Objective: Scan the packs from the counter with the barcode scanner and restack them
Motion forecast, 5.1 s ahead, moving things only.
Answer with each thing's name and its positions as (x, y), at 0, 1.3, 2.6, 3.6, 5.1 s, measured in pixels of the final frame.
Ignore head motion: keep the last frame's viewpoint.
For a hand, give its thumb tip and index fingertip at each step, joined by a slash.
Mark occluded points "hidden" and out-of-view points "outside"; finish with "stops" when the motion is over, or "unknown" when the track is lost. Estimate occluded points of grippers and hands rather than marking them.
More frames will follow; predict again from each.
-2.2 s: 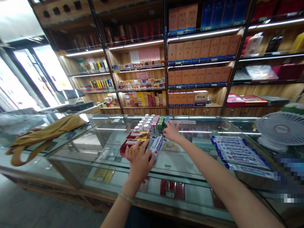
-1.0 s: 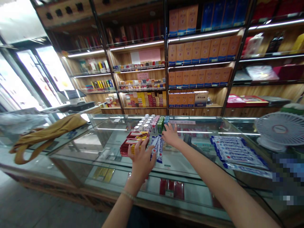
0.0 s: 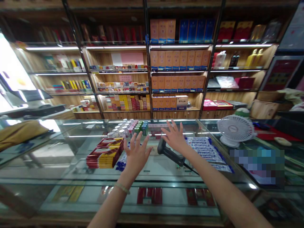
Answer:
long blue and white pack: (198, 139) (198, 139) (199, 138) (168, 128) (167, 129)
left hand: (150, 146)/(149, 137) (196, 151)/(194, 148) (192, 150)/(191, 150) (159, 129)/(157, 130) (159, 131)/(157, 125)
right hand: (162, 136)/(161, 129) (217, 152)/(214, 146) (222, 148)/(220, 150) (181, 127)/(180, 128) (177, 130)/(176, 131)

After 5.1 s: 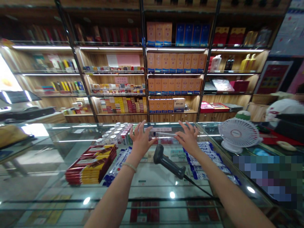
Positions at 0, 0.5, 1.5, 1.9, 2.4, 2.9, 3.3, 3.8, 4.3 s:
black handheld barcode scanner: (167, 163) (167, 163) (160, 159) (161, 156) (168, 154) (166, 154) (163, 158) (169, 165) (169, 165)
long blue and white pack: (165, 134) (166, 139) (159, 135) stops
left hand: (156, 137)/(153, 130) (159, 140)/(160, 136) (150, 138)/(151, 133) stops
right hand: (175, 136)/(175, 137) (174, 138)/(174, 140) (159, 164)/(166, 151) (162, 160)/(166, 154) (169, 161)/(173, 157) (168, 159)/(172, 154) (162, 164)/(168, 156) (165, 145)/(169, 134) (171, 140)/(168, 130)

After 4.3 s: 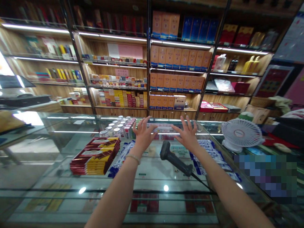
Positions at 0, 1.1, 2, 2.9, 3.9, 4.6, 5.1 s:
long blue and white pack: (164, 129) (170, 131) (135, 147) (129, 157) (134, 155) stops
left hand: (156, 133)/(156, 128) (157, 130)/(156, 132) (126, 156)/(124, 163) (120, 168)/(118, 169) (161, 145)/(159, 139) (198, 147)/(197, 139) (198, 153)/(196, 150)
right hand: (175, 136)/(173, 126) (182, 128)/(182, 130) (145, 130)/(144, 131) (136, 142)/(135, 139) (180, 133)/(177, 125) (217, 144)/(215, 136) (221, 153)/(217, 147)

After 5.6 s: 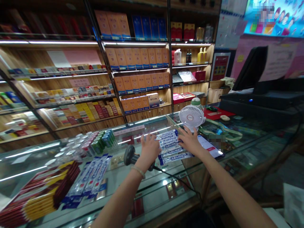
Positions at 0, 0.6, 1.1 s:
long blue and white pack: (167, 134) (153, 137) (130, 136)
left hand: (159, 149)/(159, 148) (141, 140)/(141, 140) (118, 140)/(115, 141)
right hand: (180, 142)/(179, 141) (166, 134)/(166, 135) (142, 131)/(143, 133)

